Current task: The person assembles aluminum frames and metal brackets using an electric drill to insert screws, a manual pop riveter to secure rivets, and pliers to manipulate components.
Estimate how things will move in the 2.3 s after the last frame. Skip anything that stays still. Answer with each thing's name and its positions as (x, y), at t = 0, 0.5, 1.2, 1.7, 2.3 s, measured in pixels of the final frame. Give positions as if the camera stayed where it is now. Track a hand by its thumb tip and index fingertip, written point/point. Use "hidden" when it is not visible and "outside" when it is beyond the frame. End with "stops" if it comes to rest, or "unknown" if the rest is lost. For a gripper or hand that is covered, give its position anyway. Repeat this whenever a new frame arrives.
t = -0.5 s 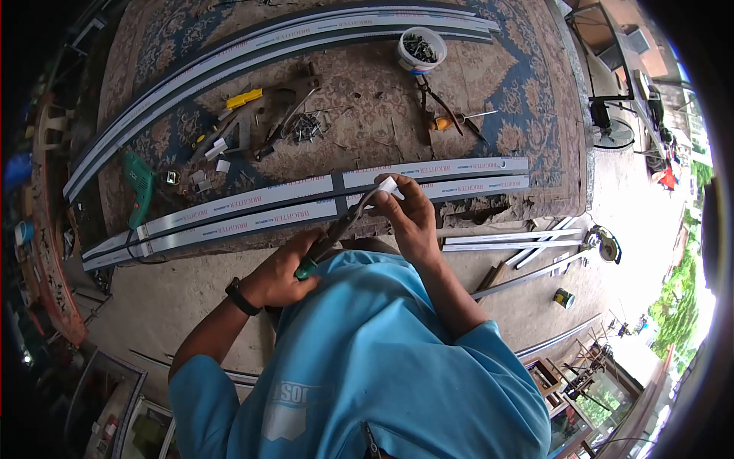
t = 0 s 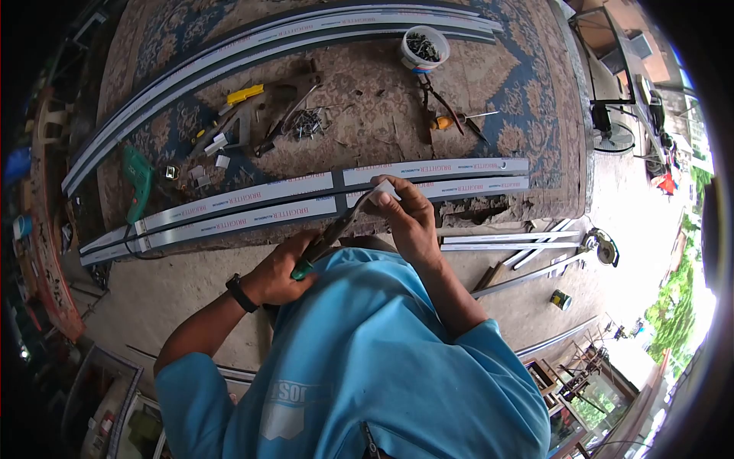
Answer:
green-handled pliers: (328, 236) (330, 238) (327, 239) (317, 162) (344, 114)
small aluminum bracket: (384, 190) (383, 195) (372, 201) (378, 208) (363, 247)
left hand: (313, 276)/(321, 234) (317, 273)/(323, 234) (318, 273)/(317, 239) (309, 208)/(293, 168) (242, 121)/(216, 96)
right hand: (383, 196)/(376, 180) (382, 203)/(375, 181) (374, 209)/(369, 187) (391, 206)/(381, 188) (344, 246)/(350, 235)

